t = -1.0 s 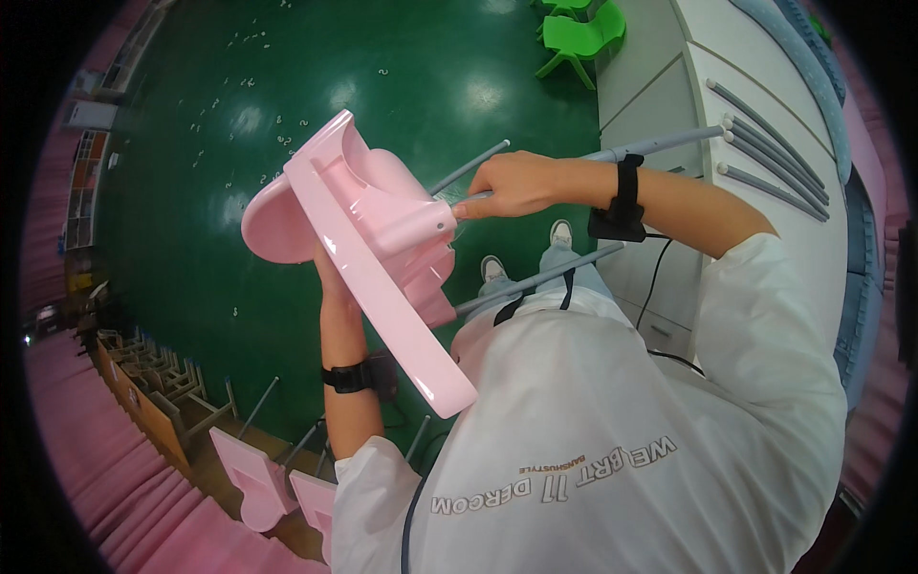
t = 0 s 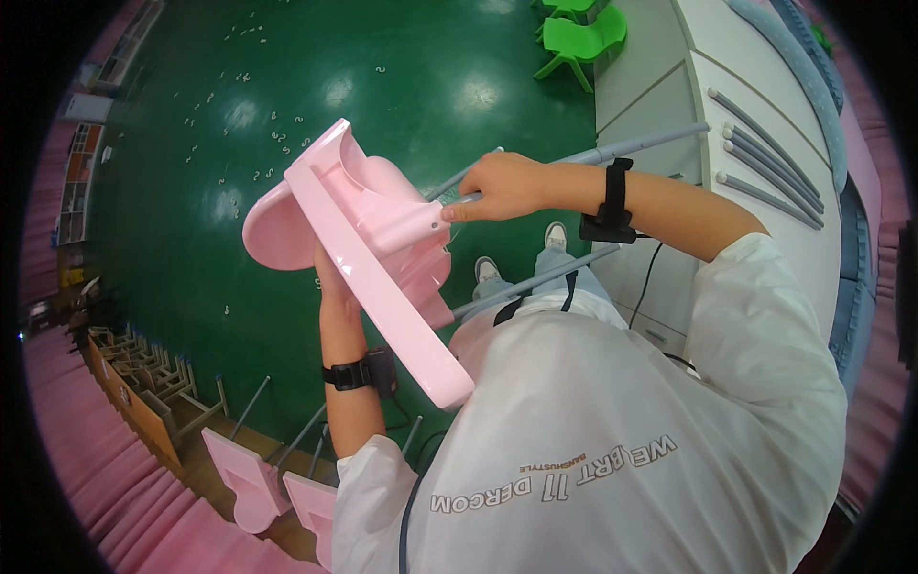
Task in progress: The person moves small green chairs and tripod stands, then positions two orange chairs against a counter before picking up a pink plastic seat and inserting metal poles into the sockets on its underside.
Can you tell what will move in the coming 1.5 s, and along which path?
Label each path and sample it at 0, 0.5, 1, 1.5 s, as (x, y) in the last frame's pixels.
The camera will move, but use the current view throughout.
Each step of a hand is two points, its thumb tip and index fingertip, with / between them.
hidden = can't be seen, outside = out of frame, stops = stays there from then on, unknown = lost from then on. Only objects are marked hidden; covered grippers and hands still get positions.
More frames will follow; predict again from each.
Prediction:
right hand: (451, 224)/(491, 210) (447, 219)/(498, 209) (428, 225)/(484, 225) (442, 213)/(464, 219)

